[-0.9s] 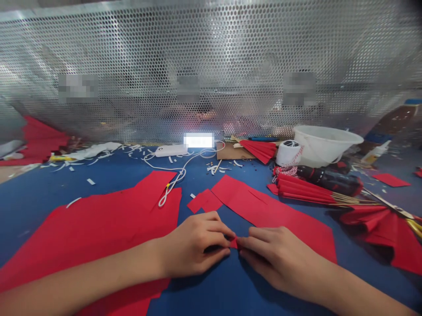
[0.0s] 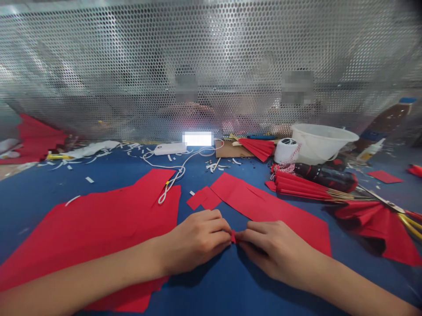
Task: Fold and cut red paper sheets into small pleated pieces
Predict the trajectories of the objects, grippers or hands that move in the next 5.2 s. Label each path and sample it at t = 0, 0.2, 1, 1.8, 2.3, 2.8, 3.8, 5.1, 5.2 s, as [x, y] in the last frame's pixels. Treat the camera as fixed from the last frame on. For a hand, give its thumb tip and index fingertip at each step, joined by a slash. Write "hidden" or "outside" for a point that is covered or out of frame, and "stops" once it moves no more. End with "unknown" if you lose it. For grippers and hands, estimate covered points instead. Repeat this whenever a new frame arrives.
small folded red paper piece: [233, 238] [234, 239] [233, 237] [234, 231] [234, 228] [235, 226] [240, 225] [239, 236] [239, 237]
left hand: [231, 242]/[232, 245] [231, 243]/[231, 247] [233, 260]/[232, 250] [226, 230]/[227, 235] [227, 230]/[234, 228] [235, 221]/[233, 226] [241, 229]/[246, 235] [238, 238]/[242, 247] [238, 238]/[243, 247]
right hand: [243, 243]/[244, 252] [244, 243]/[245, 252] [244, 242]/[241, 248] [244, 228]/[248, 241] [244, 229]/[242, 233] [242, 224]/[245, 231] [243, 232]/[239, 226] [236, 232]/[237, 244] [236, 232]/[237, 243]

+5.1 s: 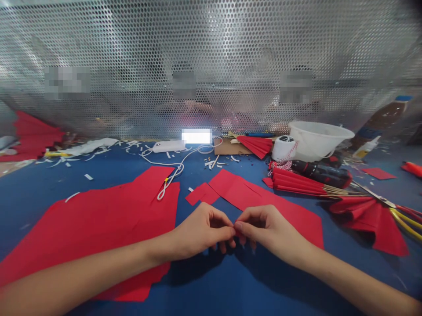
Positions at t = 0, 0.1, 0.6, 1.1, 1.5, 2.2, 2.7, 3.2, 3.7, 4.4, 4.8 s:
small folded red paper piece: [236, 230] [236, 231] [238, 235] [238, 237] [237, 232] [237, 231] [237, 240] [234, 228] [235, 233] [234, 230] [234, 228]
left hand: [235, 232]/[238, 240] [235, 232]/[240, 241] [237, 236]/[238, 245] [237, 239]/[237, 248] [234, 235]/[234, 243] [234, 236]/[233, 245] [235, 240]/[236, 249] [232, 231]/[229, 238] [238, 237]/[230, 241] [234, 233]/[235, 236] [234, 233]/[234, 239]
right hand: [233, 226]/[234, 237] [233, 226]/[234, 236] [237, 230]/[239, 237] [237, 228]/[241, 238] [236, 222]/[241, 236] [240, 239]/[234, 243] [236, 230]/[239, 243] [240, 218]/[237, 221] [229, 246]/[232, 249] [236, 226]/[234, 241] [236, 229]/[234, 234]

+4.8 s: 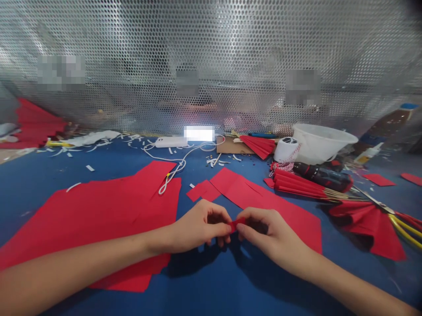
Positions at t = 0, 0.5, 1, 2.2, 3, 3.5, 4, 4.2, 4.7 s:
right hand: [237, 226]/[234, 232] [241, 233]/[237, 231] [241, 234]/[237, 233] [234, 227]/[238, 237] [241, 219]/[241, 224] [238, 230]/[235, 226] [238, 227]/[235, 227] [242, 221]/[240, 224] [236, 228]/[232, 228]

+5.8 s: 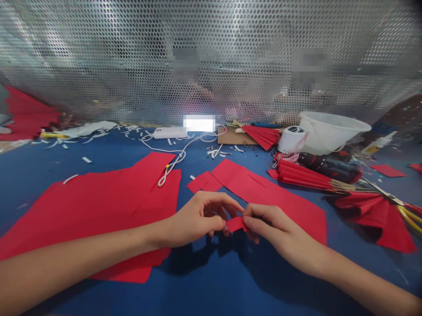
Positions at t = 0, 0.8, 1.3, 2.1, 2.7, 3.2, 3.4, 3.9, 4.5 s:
small folded red paper piece: [236, 225] [233, 226] [237, 214] [233, 213] [234, 216] [233, 215] [232, 212] [244, 212] [240, 211]
left hand: [229, 227]/[243, 218] [237, 221]/[237, 223] [242, 226]/[234, 231] [238, 222]/[234, 228] [237, 231]/[235, 234] [238, 225]/[236, 231] [239, 221]/[236, 229] [241, 215]/[237, 220] [230, 219]/[231, 220]
right hand: [241, 219]/[250, 238] [240, 222]/[238, 244] [237, 226]/[237, 237] [240, 223]/[240, 232] [242, 223]/[245, 234] [239, 221]/[239, 232] [238, 217]/[239, 229] [235, 225]/[235, 232] [234, 219]/[238, 229]

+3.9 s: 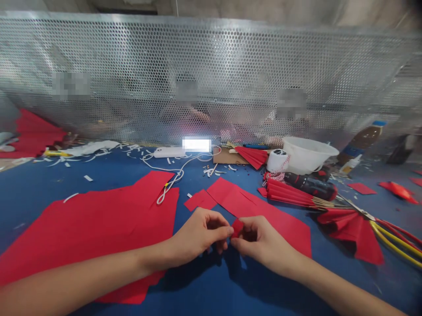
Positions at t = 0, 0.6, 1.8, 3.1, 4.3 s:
small folded red paper piece: [237, 228] [234, 227] [228, 223] [230, 232] [228, 229]
left hand: [234, 230]/[231, 237] [225, 236]/[226, 237] [229, 220]/[226, 229] [229, 230]/[227, 237] [228, 227]/[228, 233]
right hand: [229, 241]/[229, 248] [228, 235]/[232, 245] [231, 221]/[231, 231] [233, 229]/[233, 235] [237, 234]/[230, 235]

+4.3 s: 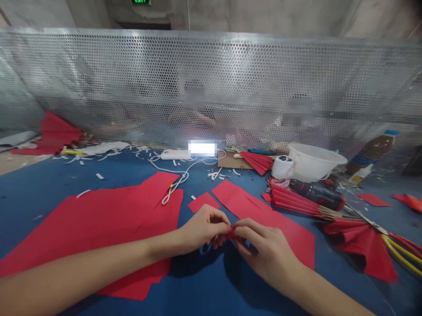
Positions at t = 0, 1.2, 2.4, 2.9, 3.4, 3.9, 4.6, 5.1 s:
small folded red paper piece: [230, 233] [235, 239] [232, 235] [231, 239] [239, 229] [235, 232] stops
left hand: [231, 230]/[230, 236] [230, 237]/[231, 242] [234, 229]/[229, 238] [231, 234]/[227, 240] [234, 230]/[238, 232] [229, 232]/[232, 230] [238, 228]/[233, 235] [240, 227]/[235, 236]
right hand: [239, 239]/[233, 239] [233, 233]/[234, 240] [238, 232]/[231, 233] [237, 235]/[232, 233] [239, 222]/[237, 219] [236, 227]/[233, 225] [236, 237]/[236, 234] [236, 239]/[241, 241]

